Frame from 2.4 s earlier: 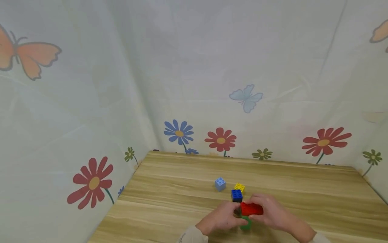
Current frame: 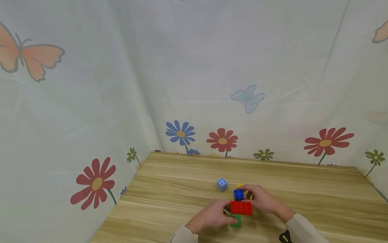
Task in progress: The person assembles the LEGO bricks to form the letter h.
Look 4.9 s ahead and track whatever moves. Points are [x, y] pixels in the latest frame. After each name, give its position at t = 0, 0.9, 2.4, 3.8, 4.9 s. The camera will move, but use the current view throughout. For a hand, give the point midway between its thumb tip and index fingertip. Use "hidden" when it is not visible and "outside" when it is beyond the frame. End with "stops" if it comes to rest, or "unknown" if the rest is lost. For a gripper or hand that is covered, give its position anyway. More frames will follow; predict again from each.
dark blue and yellow brick stack: [239, 196] [249, 200] [254, 209] [251, 213] [250, 215]
left hand: [233, 212] [238, 207] [242, 203] [242, 200] [244, 202]
right hand: [234, 194] [242, 198] [247, 204] [243, 206] [244, 210]

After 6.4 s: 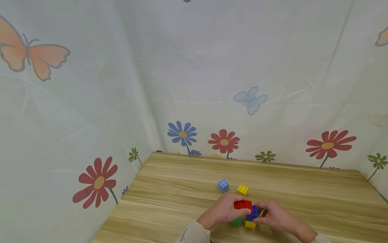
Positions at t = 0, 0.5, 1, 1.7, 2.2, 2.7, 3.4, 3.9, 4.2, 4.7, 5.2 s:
left hand: [246, 204] [245, 204] [246, 204] [237, 206] [233, 206] stops
right hand: [247, 214] [246, 214] [247, 214] [246, 214] [247, 201] [241, 191] [237, 189] [237, 189] [237, 190] [239, 191] [242, 189]

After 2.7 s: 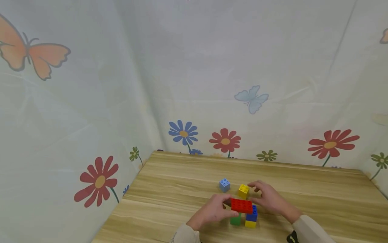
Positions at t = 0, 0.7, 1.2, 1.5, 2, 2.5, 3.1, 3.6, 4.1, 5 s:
yellow square brick: [243, 191] [243, 190] [244, 190] [244, 191] [247, 192] [249, 191] [251, 188] [248, 189] [242, 195] [239, 196]
right hand: [242, 190] [239, 189] [238, 188] [238, 189] [241, 190] [243, 189] [244, 186] [240, 187] [235, 191] [231, 195]

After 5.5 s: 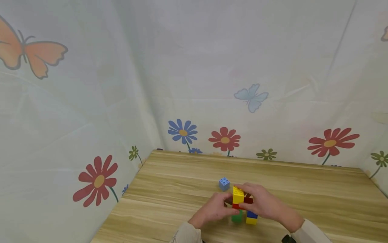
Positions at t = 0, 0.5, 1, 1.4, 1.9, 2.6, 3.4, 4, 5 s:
long red brick: [243, 204] [243, 204] [241, 203] [239, 203] [238, 203] [235, 201] [234, 201] stops
green brick stack: [237, 217] [237, 217] [235, 217] [233, 217] [232, 217] [228, 216] stops
dark blue and yellow brick stack: [252, 217] [252, 217] [249, 217] [247, 217] [246, 217] [242, 216] [242, 216] stops
yellow square brick: [238, 195] [239, 196] [236, 196] [234, 196] [233, 196] [228, 196] stops
left hand: [235, 202] [235, 203] [234, 202] [232, 202] [231, 203] [227, 202] stops
right hand: [231, 194] [231, 195] [228, 194] [226, 194] [226, 194] [222, 194] [221, 193] [221, 194] [228, 186]

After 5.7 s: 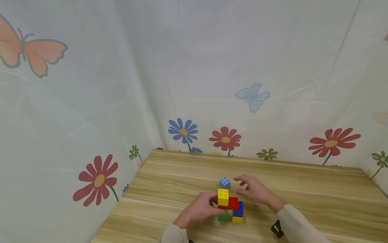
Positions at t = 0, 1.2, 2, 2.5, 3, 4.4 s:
light blue square brick: [224, 183] [227, 184] [237, 186] [241, 183] [242, 180] [227, 186]
right hand: [230, 184] [223, 182] [231, 183] [235, 180] [236, 176] [221, 183]

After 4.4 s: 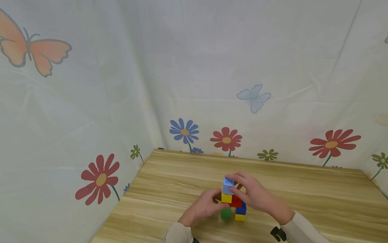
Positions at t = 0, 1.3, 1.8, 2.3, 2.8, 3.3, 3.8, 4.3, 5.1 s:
right hand: [222, 183] [221, 187] [220, 187] [220, 187] [220, 187] [219, 188] [220, 188] [220, 187] [234, 196]

